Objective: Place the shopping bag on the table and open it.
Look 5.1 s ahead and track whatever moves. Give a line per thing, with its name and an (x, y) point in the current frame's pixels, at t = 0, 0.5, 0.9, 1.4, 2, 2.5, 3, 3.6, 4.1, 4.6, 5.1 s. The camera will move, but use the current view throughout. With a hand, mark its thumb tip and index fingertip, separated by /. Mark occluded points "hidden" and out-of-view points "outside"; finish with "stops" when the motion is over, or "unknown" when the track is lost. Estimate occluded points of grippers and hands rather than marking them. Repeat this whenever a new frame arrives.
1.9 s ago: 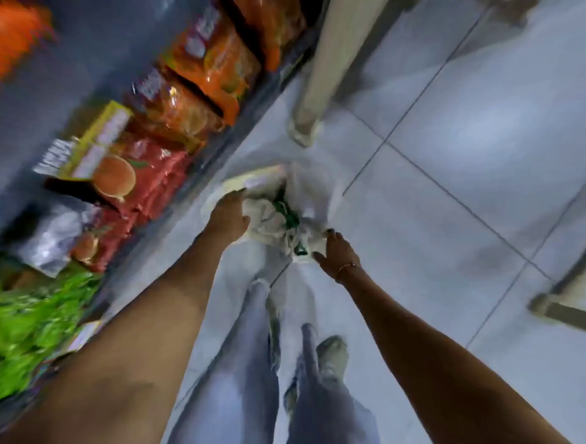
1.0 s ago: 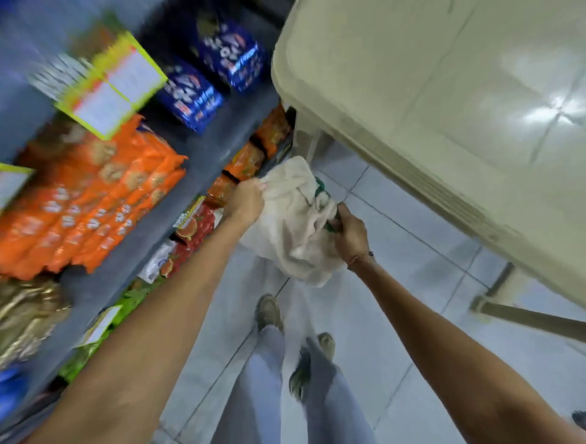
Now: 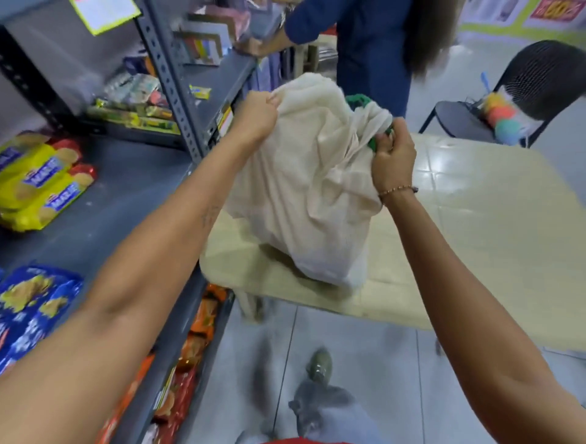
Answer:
white cloth bag with green handles: (307, 179) (323, 145) (314, 181) (316, 179) (317, 179) (319, 178) (319, 177) (320, 179) (318, 182) stops
left hand: (276, 96)/(271, 123) (282, 128)/(283, 144) (264, 209)/(275, 206) (305, 199)/(324, 194) (330, 203)/(339, 200) (328, 186)/(327, 188) (319, 196)/(327, 193) (293, 178)/(301, 188) (332, 226)/(330, 221) (314, 181)/(313, 183) (269, 151)/(277, 162)
right hand: (382, 136)/(378, 138) (376, 138)/(369, 136) (360, 205)/(352, 202) (321, 216)/(332, 215) (356, 203)/(350, 202) (364, 192)/(362, 193) (338, 196)/(337, 198) (379, 181)/(372, 192) (336, 220)/(335, 222) (354, 171)/(361, 204) (325, 225)/(326, 220)

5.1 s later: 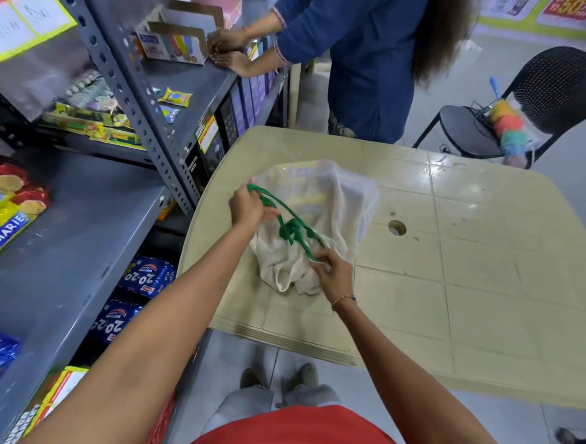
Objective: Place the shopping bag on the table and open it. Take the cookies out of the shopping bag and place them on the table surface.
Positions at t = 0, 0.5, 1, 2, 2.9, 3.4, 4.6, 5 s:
white cloth bag with green handles: (309, 222) (305, 231) (307, 239) (310, 230) (305, 243) (310, 236) (314, 229) (316, 232)
left hand: (252, 181)/(261, 192) (297, 269)/(299, 268) (270, 287)/(277, 279) (257, 199)/(253, 189) (300, 291)/(293, 284) (302, 260)/(289, 229) (288, 184)/(280, 181) (291, 192)/(280, 195)
right hand: (314, 266)/(315, 261) (321, 281)/(307, 272) (350, 277)/(369, 250) (356, 233)/(374, 224) (332, 269)/(330, 245) (356, 232)/(355, 238) (354, 181)/(359, 190) (354, 180)/(357, 189)

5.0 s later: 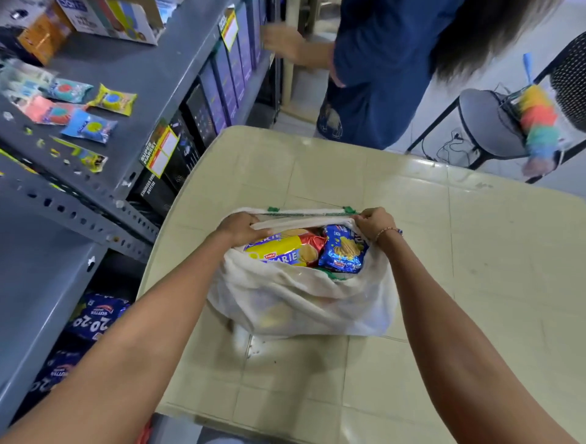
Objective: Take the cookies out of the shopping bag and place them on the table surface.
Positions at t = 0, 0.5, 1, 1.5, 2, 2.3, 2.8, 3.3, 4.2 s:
white cloth bag with green handles: (304, 282) (309, 285) (302, 309) (300, 315) (292, 322) (290, 323) (288, 322) (303, 320) (296, 320)
yellow Marie biscuit pack: (284, 250) (284, 250) (284, 250) (284, 250) (284, 250) (284, 250) (284, 250) (284, 250) (275, 269)
left hand: (273, 231)/(261, 230) (328, 224)/(321, 214) (328, 239)/(320, 236) (304, 265)/(304, 257) (247, 338)/(230, 260) (241, 347)/(217, 270) (231, 340)/(223, 295) (240, 268)/(234, 264) (239, 262)/(230, 262)
right hand: (354, 217)/(357, 225) (354, 224)/(355, 219) (353, 248)/(361, 247) (352, 280)/(348, 273) (324, 361)/(337, 352) (324, 360)/(368, 334) (387, 303)/(379, 312) (342, 284)/(354, 270) (324, 265)/(329, 249)

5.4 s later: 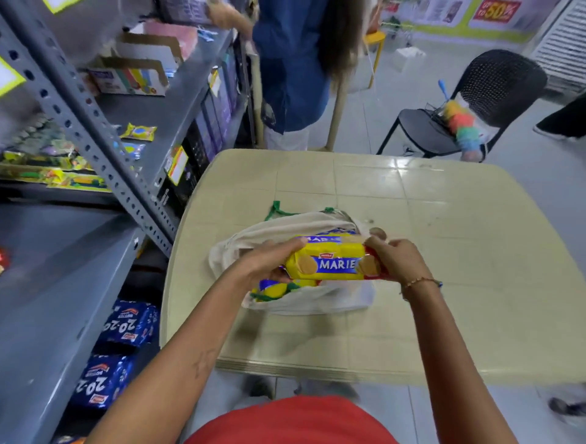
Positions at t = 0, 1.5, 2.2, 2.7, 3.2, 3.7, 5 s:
yellow Marie biscuit pack: (334, 259) (441, 311) stops
yellow Marie biscuit pack: (279, 287) (282, 274) (276, 273) (287, 251) (417, 235) (430, 250) (436, 251)
left hand: (305, 239)/(307, 253) (273, 288)/(244, 268) (265, 263)/(248, 268) (263, 242)/(263, 255) (406, 227)/(392, 232) (418, 246)/(393, 244) (308, 223)/(307, 231)
right hand: (366, 238)/(370, 250) (311, 274)/(321, 272) (312, 266)/(318, 275) (314, 242)/(335, 234) (452, 227)/(451, 235) (461, 243)/(467, 250) (332, 259)/(326, 257)

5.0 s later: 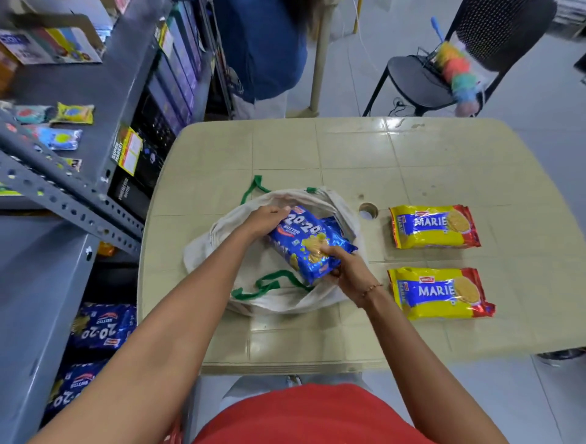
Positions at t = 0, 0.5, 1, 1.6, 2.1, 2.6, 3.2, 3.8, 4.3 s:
blue 20-20 cookie pack: (309, 244) (351, 228) (523, 256) (542, 286) stops
blue 20-20 cookie pack: (333, 227) (333, 227) (333, 227) (333, 227) (332, 233) (327, 247) (325, 256) (330, 219) (483, 210)
left hand: (291, 208)/(291, 216) (322, 216)/(321, 219) (500, 250)/(490, 250) (540, 286)/(487, 268) (336, 234)/(322, 230) (328, 222)/(319, 215) (332, 253)/(321, 243) (309, 213)/(308, 210) (457, 200)/(435, 199)
right hand: (320, 250)/(314, 247) (380, 219)/(377, 228) (552, 251)/(547, 249) (570, 271)/(574, 276) (389, 224)/(381, 229) (330, 275)/(340, 268) (340, 279)/(340, 279) (369, 215)/(363, 226) (531, 207)/(524, 210)

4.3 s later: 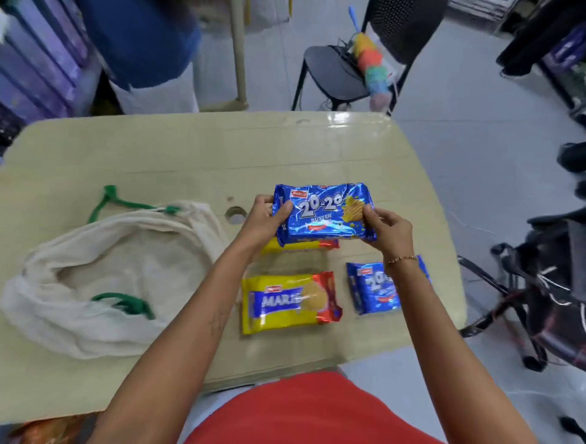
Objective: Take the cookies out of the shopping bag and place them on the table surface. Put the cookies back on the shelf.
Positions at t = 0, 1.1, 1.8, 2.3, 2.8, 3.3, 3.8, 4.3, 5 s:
yellow Marie biscuit pack: (289, 301) (289, 301) (301, 246) (297, 216) (299, 214) (129, 277) outside outside outside
yellow Marie biscuit pack: (300, 245) (300, 245) (300, 245) (297, 246) (299, 244) (166, 297) outside outside outside
blue 20-20 cookie pack: (323, 213) (384, 221) (384, 221) (384, 221) (384, 221) (384, 221) hidden hidden hidden
left hand: (291, 204)/(279, 202) (318, 231)/(320, 223) (273, 233)/(259, 234) (272, 203)/(265, 214) (279, 202)/(278, 218) (77, 279)/(118, 282) outside outside outside
right hand: (364, 208)/(363, 211) (365, 237)/(366, 250) (323, 238)/(326, 243) (322, 199)/(328, 216) (322, 201)/(322, 222) (176, 239)/(187, 249) outside outside outside

